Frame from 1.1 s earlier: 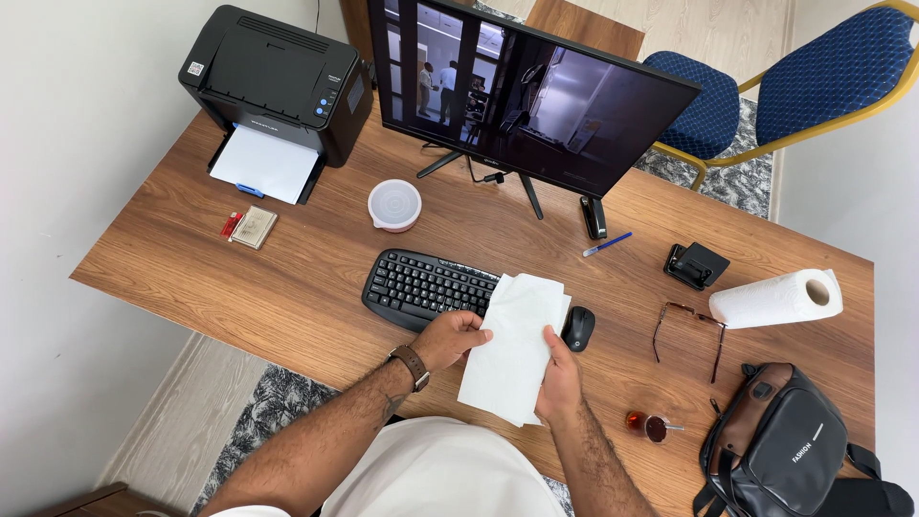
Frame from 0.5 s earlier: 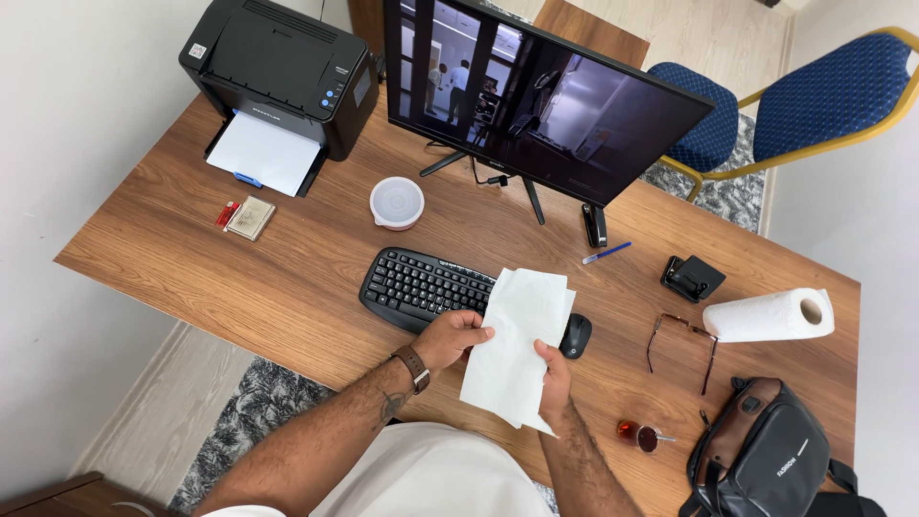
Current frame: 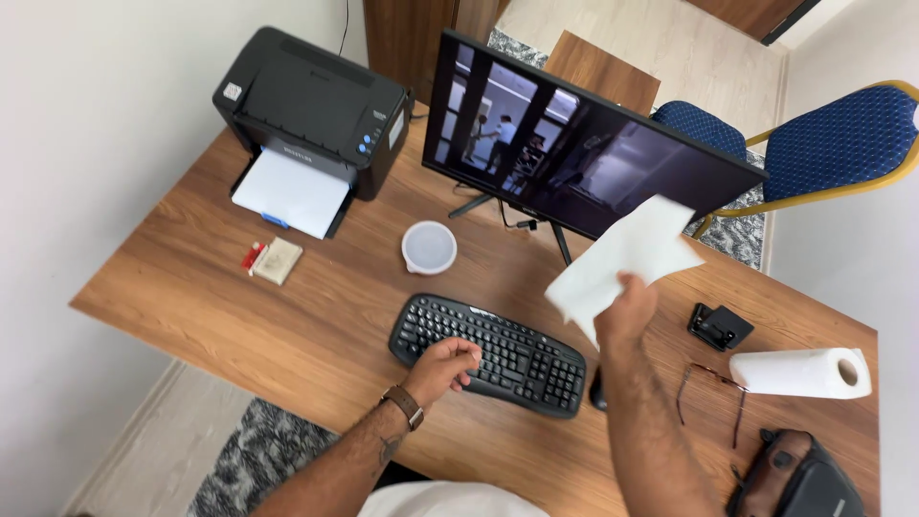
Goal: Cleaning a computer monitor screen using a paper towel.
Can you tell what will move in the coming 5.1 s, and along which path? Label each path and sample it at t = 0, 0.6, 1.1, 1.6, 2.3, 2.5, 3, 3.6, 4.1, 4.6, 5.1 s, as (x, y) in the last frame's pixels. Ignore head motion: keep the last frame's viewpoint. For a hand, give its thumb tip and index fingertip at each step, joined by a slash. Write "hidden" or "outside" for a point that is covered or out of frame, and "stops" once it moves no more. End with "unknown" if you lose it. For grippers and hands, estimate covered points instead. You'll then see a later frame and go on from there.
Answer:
folded white paper towel: (620, 263) (491, 76) (484, 93) (483, 91) (451, 180) (462, 193) (494, 157) (509, 147) (500, 210) (553, 131) (523, 196)
left hand: (476, 358)/(478, 356) (402, 135)/(410, 134) (389, 42)/(445, 75) (385, 41)/(445, 81) (372, 30)/(437, 69) (371, 30)/(435, 67) (389, 42)/(431, 68) (463, 62)/(465, 30) (470, 77)/(476, 32) (466, 85)/(479, 46) (465, 89)/(482, 47)
right hand: (626, 275)/(629, 256) (475, 113)/(460, 55) (459, 130)/(441, 81) (462, 124)/(439, 81) (440, 194)/(423, 171) (450, 205)/(433, 185) (473, 172)/(452, 148) (489, 163)/(471, 136) (488, 222)/(470, 201) (529, 158)/(514, 119) (508, 211)/(491, 186)

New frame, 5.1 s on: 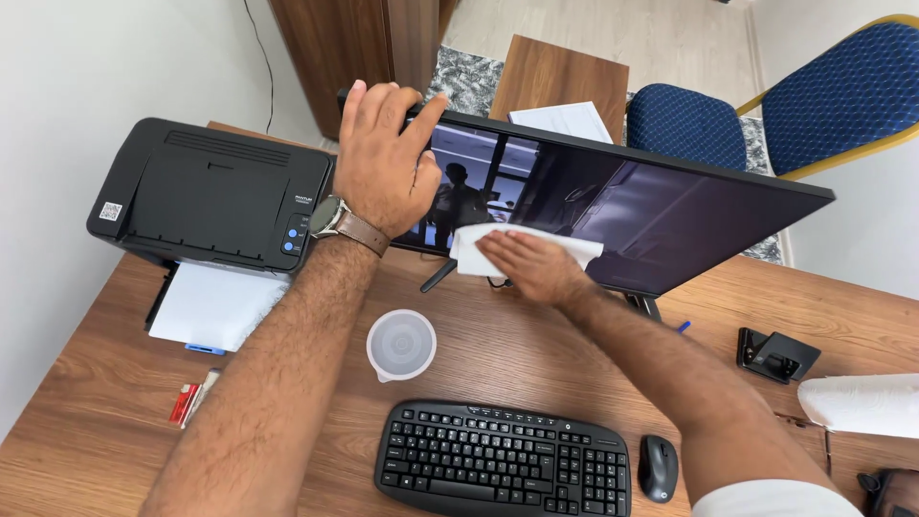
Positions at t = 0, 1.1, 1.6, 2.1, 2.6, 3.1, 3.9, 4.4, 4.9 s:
folded white paper towel: (521, 248) (603, 219) (587, 276) (696, 188) (636, 288) (663, 284) (709, 248) (676, 291) (713, 308)
left hand: (426, 157)/(437, 100) (509, 151)/(500, 108) (584, 178)/(601, 132) (595, 177)/(601, 129) (640, 195)/(642, 127) (642, 198)/(652, 134) (638, 197)/(643, 136) (638, 194)/(648, 132) (634, 192)/(643, 125)
right hand: (506, 268)/(481, 243) (579, 246)/(555, 215) (577, 295)/(550, 270) (648, 216)/(643, 180) (621, 302)/(595, 281) (646, 298)/(617, 279) (680, 263)/(664, 240) (656, 313)/(633, 289) (716, 326)/(668, 295)

